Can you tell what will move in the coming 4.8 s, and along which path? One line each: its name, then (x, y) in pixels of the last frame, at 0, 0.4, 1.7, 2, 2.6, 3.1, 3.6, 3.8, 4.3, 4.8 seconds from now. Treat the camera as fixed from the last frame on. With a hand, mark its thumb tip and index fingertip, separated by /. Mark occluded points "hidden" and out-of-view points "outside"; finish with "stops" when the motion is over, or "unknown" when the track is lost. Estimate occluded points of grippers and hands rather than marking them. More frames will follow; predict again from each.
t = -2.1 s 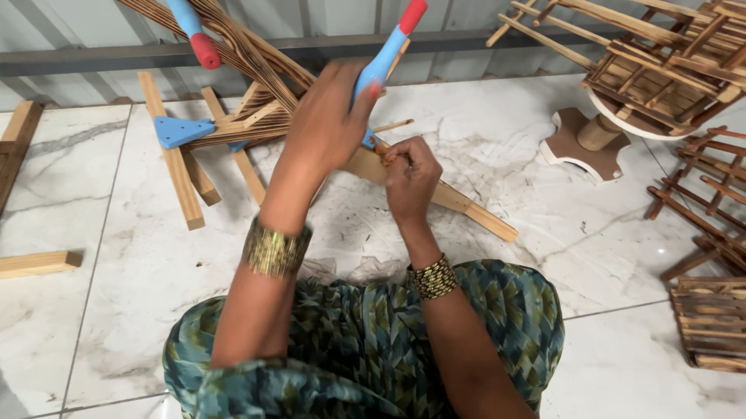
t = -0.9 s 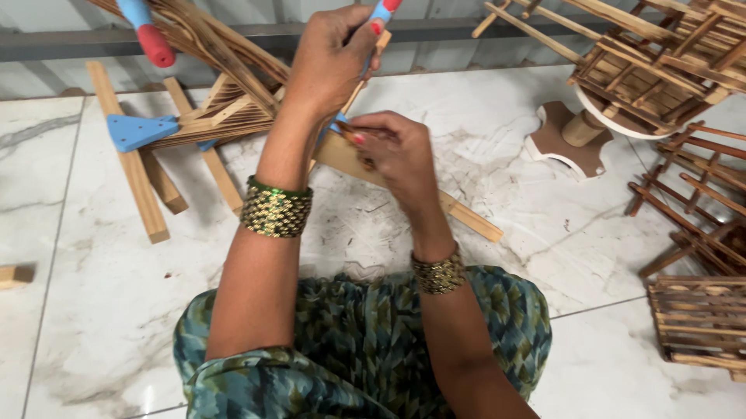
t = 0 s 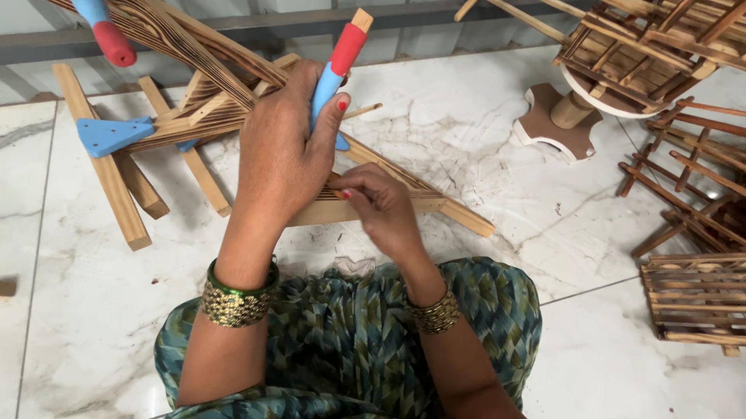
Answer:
wooden walker frame with blue and red handle: (336, 205) (386, 213) (373, 223) (375, 220) (379, 225) (381, 190) (384, 196) (382, 195) (380, 193) (386, 191)
small orange rag: (336, 183) (426, 189) hidden hidden hidden (343, 38) hidden hidden hidden (424, 197)
left hand: (344, 97)/(332, 87) (335, 165)/(317, 152) (335, 223)/(317, 212) (339, 225)/(323, 213) (336, 243)/(320, 230) (344, 263)/(324, 246) (342, 284)/(326, 262) (348, 276)/(330, 253) (338, 250)/(322, 236) (334, 251)/(319, 240)
right hand: (353, 195)/(341, 188) (432, 191)/(431, 187) (357, 172)/(352, 169) (386, 198)/(381, 195) (318, 170)/(314, 167) (358, 43)/(354, 29) (360, 29)/(360, 29) (337, 52)/(332, 46) (338, 143)/(339, 139) (421, 200)/(417, 195)

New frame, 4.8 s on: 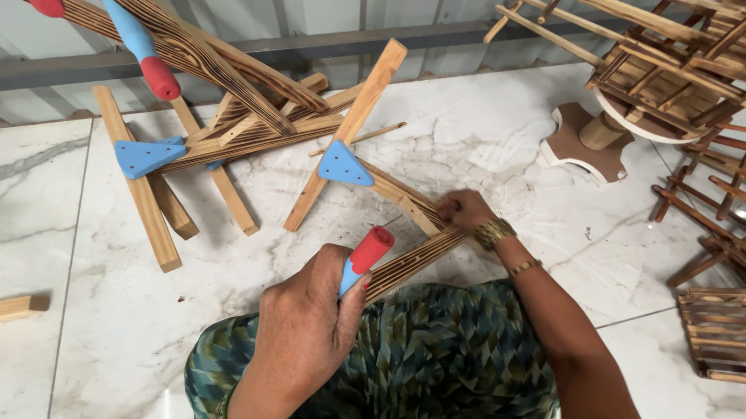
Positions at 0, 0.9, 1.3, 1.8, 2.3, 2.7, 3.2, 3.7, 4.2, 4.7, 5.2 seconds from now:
small orange rag: (445, 212) (474, 223) (423, 232) (457, 214) (402, 228) (458, 210) (385, 232) (445, 205) (430, 229) (405, 269) (440, 223)
left hand: (366, 278)/(351, 267) (366, 260)/(347, 254) (368, 226)/(346, 221) (364, 229)/(344, 226) (369, 194)/(346, 174) (367, 210)/(347, 201) (375, 207)/(353, 194) (373, 220)/(354, 204) (376, 218)/(358, 206) (377, 207)/(356, 195) (372, 213)/(352, 202)
right hand: (442, 215)/(439, 210) (469, 229)/(473, 221) (433, 228)/(420, 216) (456, 211)/(452, 207) (416, 243)/(408, 236) (459, 212)/(453, 204) (395, 254)/(389, 248) (443, 205)/(460, 207) (430, 224)/(423, 224) (399, 256)/(386, 249) (436, 223)/(433, 217)

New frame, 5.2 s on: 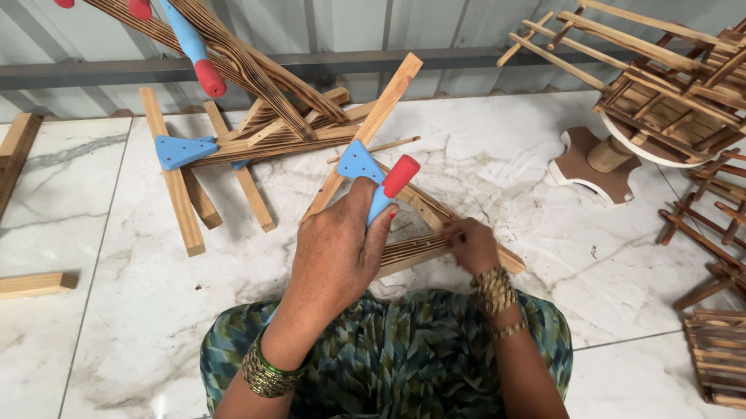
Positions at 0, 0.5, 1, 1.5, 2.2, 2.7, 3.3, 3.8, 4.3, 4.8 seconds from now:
wooden walker frame with blue and red handle: (430, 218) (427, 227) (418, 226) (385, 225) (340, 201) (338, 222) (295, 236) (333, 233) (332, 229) (296, 223)
small orange rag: (451, 236) (427, 191) hidden hidden hidden hidden (283, 196) (341, 208) (371, 214) (348, 206)
left hand: (391, 214)/(373, 202) (377, 292)/(363, 285) (348, 310)/(336, 302) (179, 294)/(175, 318) (216, 257)/(143, 242) (283, 209)/(272, 153) (288, 207)/(271, 155) (310, 212)/(268, 169) (297, 192)/(268, 166) (291, 203)/(271, 170)
right hand: (447, 237)/(444, 231) (422, 195)/(426, 189) (395, 206)/(398, 190) (372, 169)/(379, 144) (338, 205)/(342, 179) (347, 194)/(334, 174) (299, 219)/(280, 213) (276, 185)/(282, 160) (373, 221)/(373, 219) (318, 205)/(317, 193)

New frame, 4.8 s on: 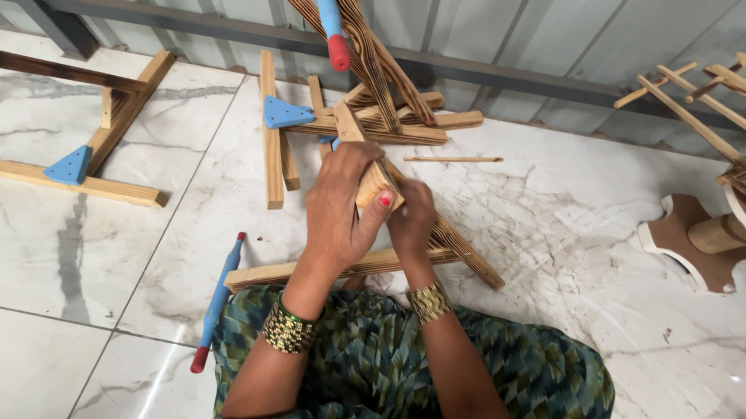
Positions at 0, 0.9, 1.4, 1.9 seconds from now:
wooden walker frame with blue and red handle: (390, 209) (379, 243) (356, 220) (384, 216)
small orange rag: (422, 207) (385, 178) (353, 176) (454, 240)
left hand: (396, 189)/(379, 154) (371, 259)/(394, 228) (358, 354)/(379, 316) (352, 349)/(372, 314)
right hand: (394, 198)/(397, 186) (392, 188)/(387, 182) (355, 176)/(343, 161) (461, 232)/(460, 227)

